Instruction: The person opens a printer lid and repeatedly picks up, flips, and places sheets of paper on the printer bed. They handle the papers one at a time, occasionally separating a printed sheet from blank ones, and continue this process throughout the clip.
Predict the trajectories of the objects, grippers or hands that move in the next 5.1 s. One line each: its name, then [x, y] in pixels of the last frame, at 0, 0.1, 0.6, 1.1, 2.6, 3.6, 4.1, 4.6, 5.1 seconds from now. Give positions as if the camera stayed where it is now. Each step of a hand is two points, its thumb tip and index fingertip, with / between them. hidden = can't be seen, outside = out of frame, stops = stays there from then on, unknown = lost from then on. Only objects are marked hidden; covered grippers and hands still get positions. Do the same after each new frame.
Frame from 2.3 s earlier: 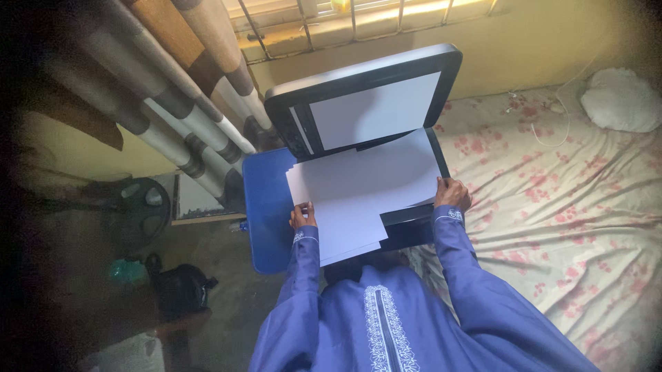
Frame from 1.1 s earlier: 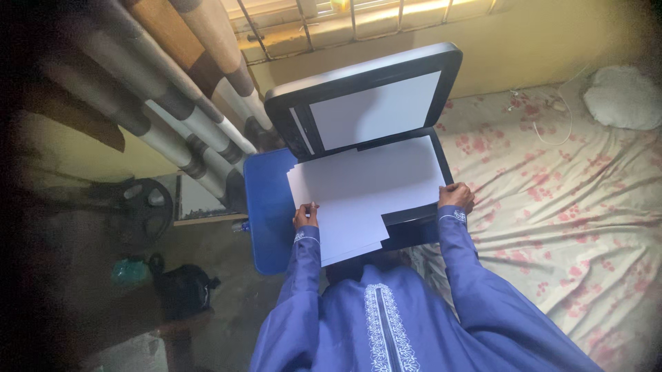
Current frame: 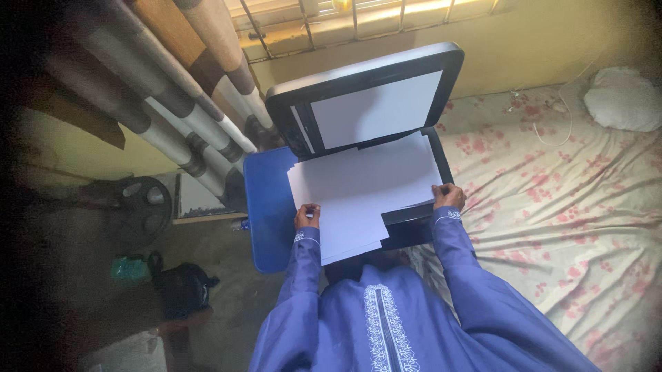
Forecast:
stack of white paper: [337, 206] [337, 206] [336, 207] [334, 206] [303, 195] [337, 206] stops
blank white sheet: [392, 174] [392, 174] [391, 173] [389, 172] [356, 203] [348, 199] hidden hidden hidden
blank white sheet: hidden hidden hidden hidden hidden [395, 173] [395, 173] [393, 170] [408, 169]
left hand: [319, 205]/[316, 205] [319, 204]/[317, 204] [316, 204]/[317, 206] [316, 204]/[317, 206] [329, 226]/[328, 219] [316, 224]/[310, 218] [338, 224]/[311, 210] [335, 225]/[314, 213] [337, 224]/[310, 210]
right hand: [432, 185]/[439, 188] [432, 185]/[439, 188] [436, 179]/[439, 174] [433, 179]/[439, 182] [392, 148]/[394, 149] [424, 194]/[445, 183] [427, 195]/[443, 185] [435, 184]/[443, 185] [461, 166]/[463, 170]

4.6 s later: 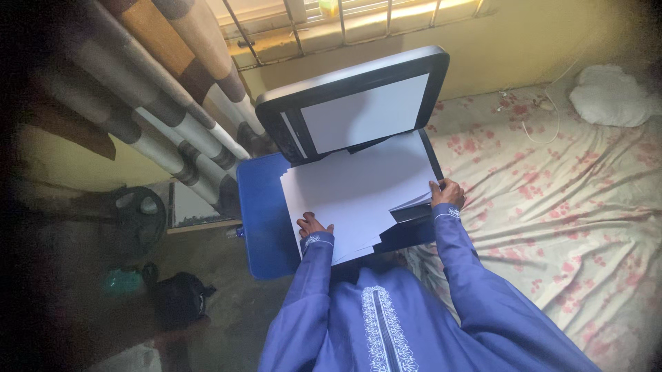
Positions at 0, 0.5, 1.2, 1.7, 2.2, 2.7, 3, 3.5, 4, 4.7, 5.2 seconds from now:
blank white sheet: [389, 170] [403, 170] [330, 217] [341, 209] [342, 205] hidden hidden hidden hidden hidden hidden
blank white sheet: hidden hidden [396, 172] [396, 172] [396, 172] [388, 169] [387, 169] [401, 168] [412, 154] [346, 200] [341, 212]
left hand: [332, 227]/[311, 215] [334, 226]/[306, 213] [345, 217]/[337, 196] [323, 210]/[314, 211] [313, 214]/[299, 213] [316, 219]/[303, 215] [317, 219]/[303, 216] [315, 219]/[304, 216] [319, 209]/[301, 198] [324, 210]/[322, 212] [320, 213]/[304, 220]
right hand: [430, 183]/[438, 185] [456, 165]/[458, 169] [358, 201]/[353, 199] [383, 184]/[389, 174] [424, 192]/[446, 177] [427, 178]/[434, 181] [431, 170]/[438, 174] [439, 160]/[456, 162] [392, 172]/[404, 173] [384, 168]/[385, 166] [370, 211]/[375, 201]

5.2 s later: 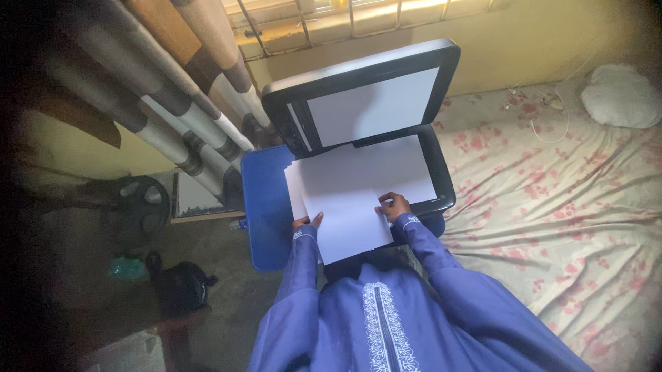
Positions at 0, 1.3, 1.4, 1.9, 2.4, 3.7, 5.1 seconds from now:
blank white sheet: [396, 172] [403, 169] [405, 167] [346, 204] [345, 204] [343, 211] [345, 210]
left hand: [324, 210]/[309, 216] [319, 217]/[296, 210] [318, 217]/[296, 210] [346, 220]/[345, 200] [324, 198]/[302, 195] [319, 214]/[303, 206] [319, 214]/[304, 207]
right hand: [374, 209]/[380, 200] [444, 169]/[451, 171] [441, 162]/[446, 161] [369, 192]/[370, 191] [373, 207]/[381, 194] [410, 196]/[433, 176] [408, 195]/[435, 174]

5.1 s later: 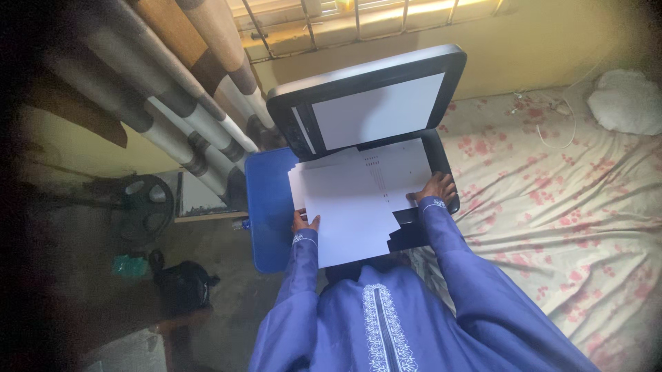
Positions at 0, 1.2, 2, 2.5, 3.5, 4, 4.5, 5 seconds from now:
stack of white paper: [340, 207] [342, 208] [338, 209] [339, 207] [326, 222] [316, 190] [319, 184] [328, 181]
white sheet with red print: [391, 176] [469, 129] [346, 202] [345, 205] [330, 221] [317, 193] [321, 187] [328, 184]
left hand: [320, 215]/[305, 209] [317, 211]/[297, 200] [331, 208]/[325, 205] [318, 221]/[307, 217] [313, 229]/[305, 225] [301, 199]/[295, 192] [308, 197]/[296, 193] [303, 188]/[290, 186]
right hand: [409, 196]/[437, 176] [454, 165]/[459, 161] [377, 201]/[384, 184] [380, 202]/[391, 186] [350, 215]/[364, 205] [351, 187]/[351, 180] [352, 188]/[353, 179] [351, 183]/[355, 174]

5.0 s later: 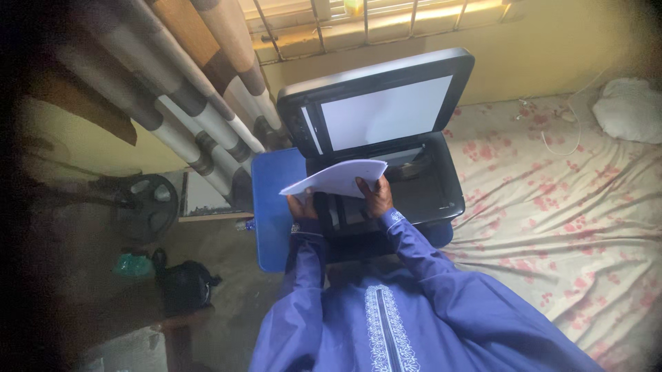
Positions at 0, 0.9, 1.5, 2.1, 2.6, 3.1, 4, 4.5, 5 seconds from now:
stack of white paper: [335, 179] [326, 180] [291, 203] [287, 208] [288, 213] [295, 216] [283, 209] [291, 217] [281, 213]
white sheet with red print: [336, 181] [327, 182] [291, 203] [287, 208] [288, 213] [295, 216] hidden hidden hidden
left hand: [310, 186]/[297, 183] [305, 194]/[294, 192] [275, 216]/[262, 206] [280, 218]/[268, 206] [281, 224]/[267, 212] [282, 226]/[267, 210] [272, 214]/[263, 206] [281, 216]/[277, 210] [268, 209]/[268, 201]
right hand: [358, 180]/[362, 172] [353, 184]/[353, 178] [317, 217]/[322, 202] [311, 228]/[326, 207] [309, 237]/[321, 213] [313, 225]/[332, 209] [309, 213]/[309, 209] [305, 203]/[305, 204] [311, 198]/[309, 200]

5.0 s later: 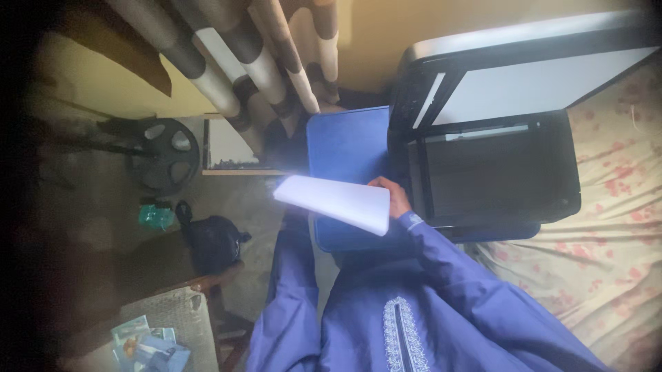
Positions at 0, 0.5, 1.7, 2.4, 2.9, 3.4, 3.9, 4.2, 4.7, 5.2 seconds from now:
stack of white paper: [335, 202] [377, 182] [409, 211] [407, 210] [406, 209] [409, 208] [392, 213] [400, 213] [348, 196] [372, 214]
white sheet with red print: hidden [377, 182] [409, 211] [409, 207] [413, 206] [423, 204] [447, 197] [484, 183] [479, 174] [473, 166]
left hand: [321, 196]/[318, 185] [359, 207]/[360, 202] [382, 220]/[382, 219] [392, 222]/[383, 218] [378, 214]/[379, 215] [378, 213]/[378, 211] [390, 216]/[380, 220] [386, 219]/[374, 213] [333, 225]/[326, 223] [356, 230]/[350, 229]
right hand: [372, 188]/[368, 189] [411, 199]/[409, 193] [445, 211]/[454, 212] [444, 211]/[451, 212] [455, 210]/[468, 202] [459, 203]/[467, 201] [477, 200]/[480, 197] [505, 195]/[512, 184] [481, 201]/[481, 200] [472, 197]/[474, 196]

